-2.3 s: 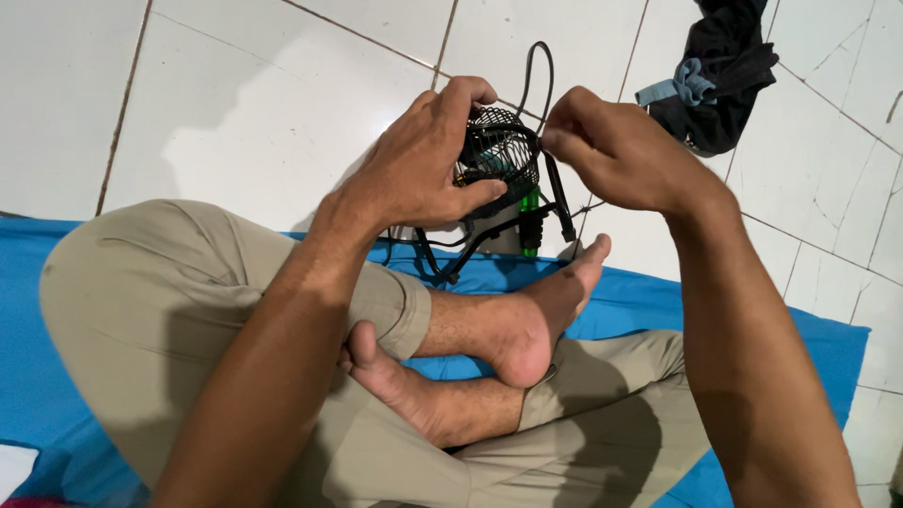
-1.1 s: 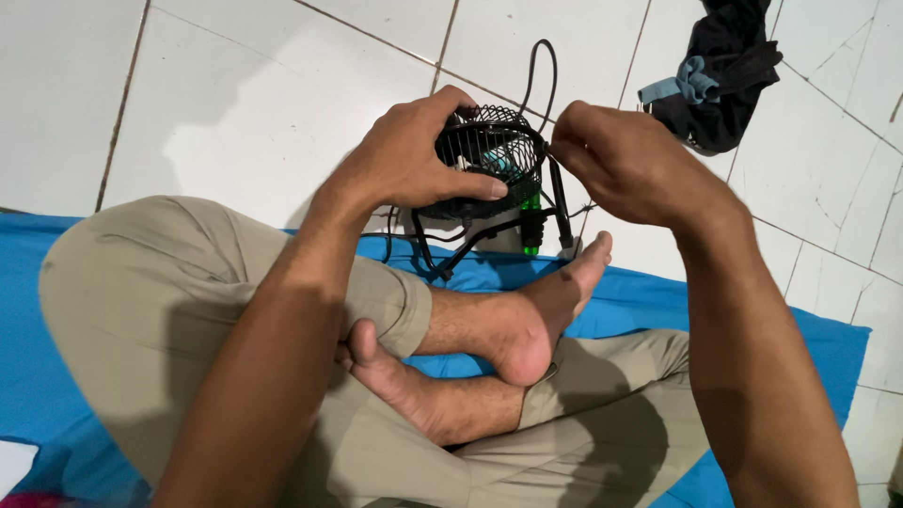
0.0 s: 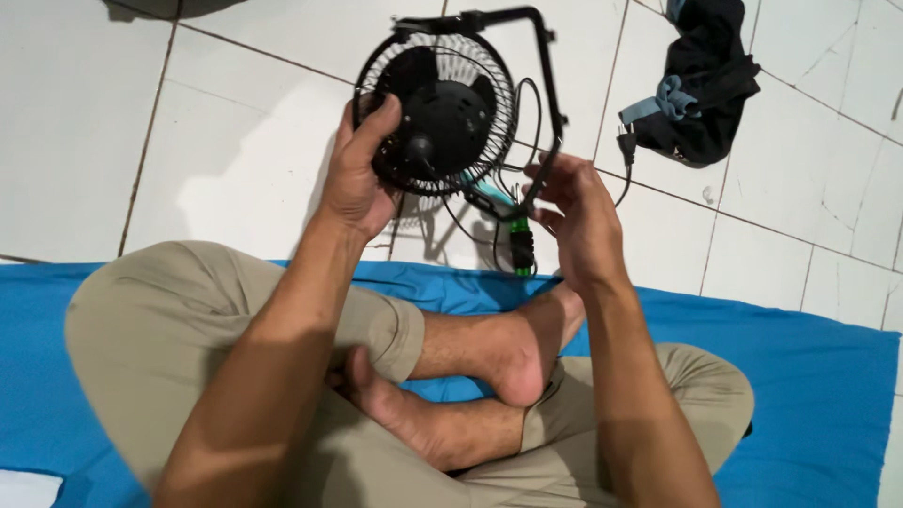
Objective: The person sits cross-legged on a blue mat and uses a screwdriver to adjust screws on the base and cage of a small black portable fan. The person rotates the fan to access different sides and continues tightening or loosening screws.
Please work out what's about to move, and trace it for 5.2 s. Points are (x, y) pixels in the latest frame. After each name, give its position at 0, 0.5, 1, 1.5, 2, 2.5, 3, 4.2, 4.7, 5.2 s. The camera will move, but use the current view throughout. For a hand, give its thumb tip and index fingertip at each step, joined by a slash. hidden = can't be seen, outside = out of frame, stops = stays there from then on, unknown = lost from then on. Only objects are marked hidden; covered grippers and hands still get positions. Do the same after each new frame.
small black portable fan: (437, 113) (425, 84) (430, 86) (405, 73) (421, 90) (485, 191) (538, 176) (546, 141) (534, 132) (499, 149)
left hand: (391, 103)/(403, 82) (381, 107)/(379, 77) (386, 117)/(380, 71) (366, 102)/(366, 68) (366, 118)/(375, 66) (420, 248)/(439, 124) (499, 234)/(480, 92) (476, 200)/(464, 117) (463, 180)/(483, 201) (386, 147)/(482, 133)
right hand: (588, 163)/(545, 160) (524, 172)/(535, 139) (543, 155)/(545, 126) (538, 175)/(508, 171) (586, 138)/(557, 130) (594, 165)/(542, 131) (604, 187)/(616, 109) (585, 124)/(607, 74) (599, 93)/(584, 90) (584, 113)/(541, 86)

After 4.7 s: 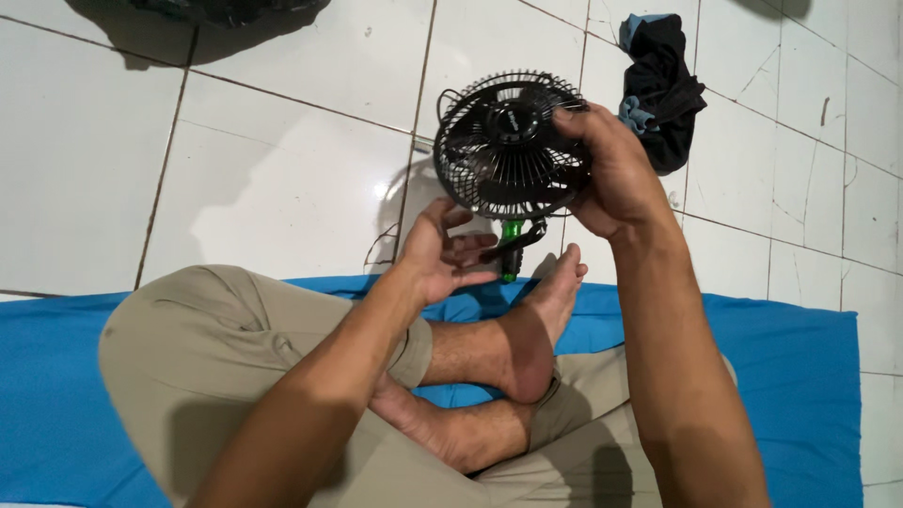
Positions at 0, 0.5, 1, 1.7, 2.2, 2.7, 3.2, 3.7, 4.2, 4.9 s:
small black portable fan: (511, 147) (481, 163) (521, 163) (508, 171) (492, 174) (477, 184) (446, 163) stops
left hand: (450, 197)/(470, 216) (379, 169)/(464, 152) (391, 159)/(467, 172) (393, 172)/(459, 184) (404, 161)/(415, 153) (397, 207)/(410, 183) (382, 177)/(381, 164) (370, 183)/(379, 178) stops
right hand: (565, 109)/(552, 107) (552, 126)/(513, 106) (524, 188)/(557, 91) (533, 196)/(548, 95) (518, 202)/(518, 102) (508, 220)/(491, 128) (477, 192)/(451, 102) (476, 206)/(504, 105) (482, 180)/(506, 112) (476, 206)/(509, 115)

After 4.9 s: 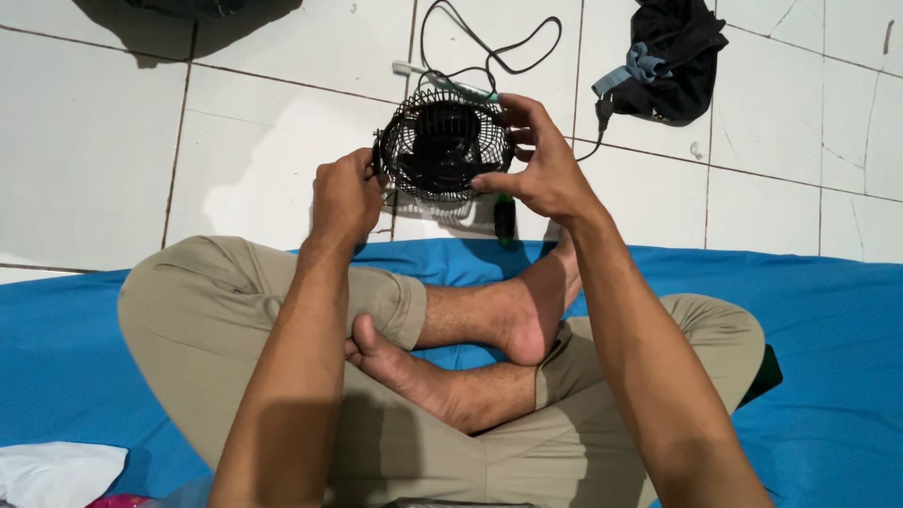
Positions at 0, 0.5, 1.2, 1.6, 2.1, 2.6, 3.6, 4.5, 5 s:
small black portable fan: (444, 144) (446, 137) (448, 143) (452, 145) (450, 143) (449, 144) (438, 156) (452, 155) (472, 161)
left hand: (373, 177)/(382, 167) (377, 178)/(381, 172) (381, 180)/(385, 168) (385, 180)/(388, 164) (384, 180)/(388, 166) (374, 180)/(388, 165) (375, 185)/(382, 159) (394, 206)/(394, 185) (409, 222)/(415, 204)
right hand: (473, 190)/(501, 96) (495, 105)/(490, 96) (496, 112)/(482, 133) (503, 110)/(493, 137) (494, 96)/(495, 137) (488, 113)/(483, 107) (475, 198)/(483, 124) (497, 187)/(501, 107) (506, 170)/(486, 96)

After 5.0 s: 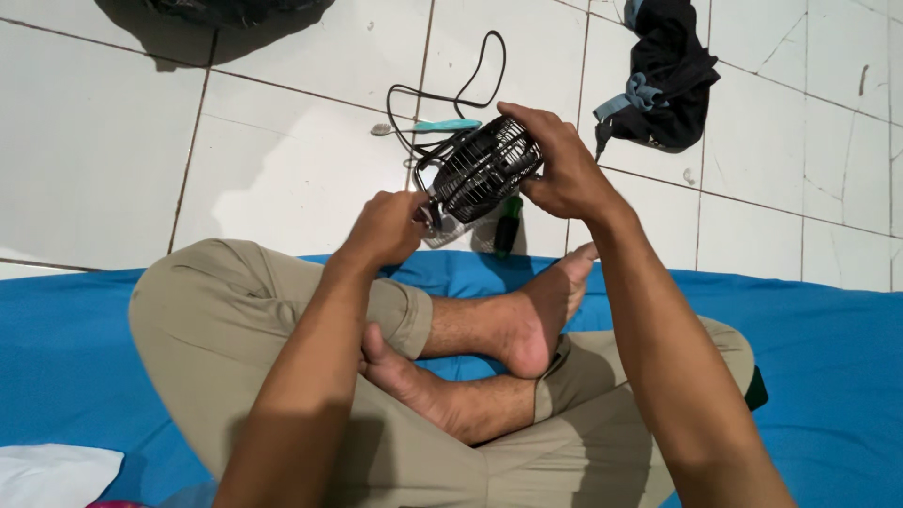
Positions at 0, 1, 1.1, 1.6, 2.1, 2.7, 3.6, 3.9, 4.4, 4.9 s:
small black portable fan: (484, 169) (486, 177) (486, 176) (483, 176) (481, 172) (473, 169) (448, 175) (440, 186) (423, 178) (399, 165)
green and black screwdriver: (508, 220) (508, 220) (508, 220) (508, 220) (508, 220) (508, 220) (508, 220) (508, 220) (523, 212) (519, 203)
left hand: (419, 227)/(425, 210) (408, 223)/(417, 173) (406, 222)/(417, 172) (407, 223)/(417, 173) (416, 220)/(423, 183) (427, 201)/(415, 209) (448, 221)/(402, 129) (437, 231)/(413, 138) (399, 214)/(407, 129) (391, 211)/(394, 222)
right hand: (517, 179)/(501, 106) (542, 204)/(520, 130) (541, 200)/(519, 130) (545, 187)/(511, 122) (540, 193)/(515, 122) (524, 182)/(501, 112) (495, 221)/(518, 137) (525, 234)/(544, 171) (495, 227)/(531, 199) (488, 217)/(488, 197)

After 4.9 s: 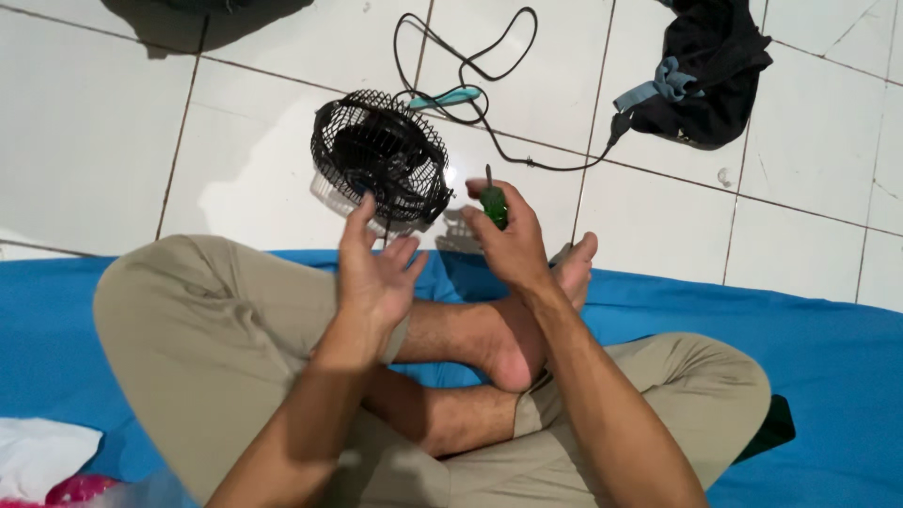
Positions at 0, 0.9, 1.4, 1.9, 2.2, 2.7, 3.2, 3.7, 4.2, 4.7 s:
green and black screwdriver: (494, 203) (458, 252) stops
left hand: (367, 206)/(378, 216) (338, 155)/(391, 155) (342, 157)/(402, 160) (340, 159)/(397, 161) (344, 158)/(397, 162) (344, 164)/(397, 164) (348, 163)/(398, 165) (354, 169)/(398, 166) (352, 169)/(399, 163) (308, 162)/(382, 150)
right hand: (471, 215)/(474, 194) (459, 270)/(469, 238) (461, 266)/(470, 233) (462, 266)/(474, 234) (464, 264)/(477, 240) (453, 269)/(478, 245) (457, 266)/(479, 242) (460, 265)/(481, 243) (461, 262)/(474, 254) (454, 274)/(480, 251)

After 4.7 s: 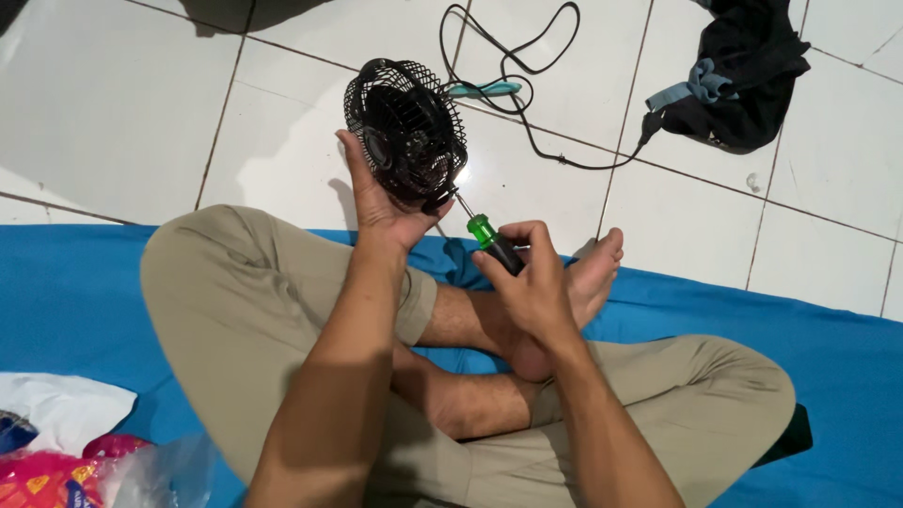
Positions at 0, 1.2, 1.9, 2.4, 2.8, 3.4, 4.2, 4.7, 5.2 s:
left hand: (338, 138)/(409, 130) (338, 125)/(402, 110) stops
right hand: (477, 257)/(504, 234) (503, 235)/(486, 248) (473, 247)/(487, 235) (478, 249)/(481, 238) (488, 239)/(491, 240) (498, 232)/(485, 248) (477, 241)/(479, 240) (486, 237)/(481, 242) (492, 223)/(473, 252)

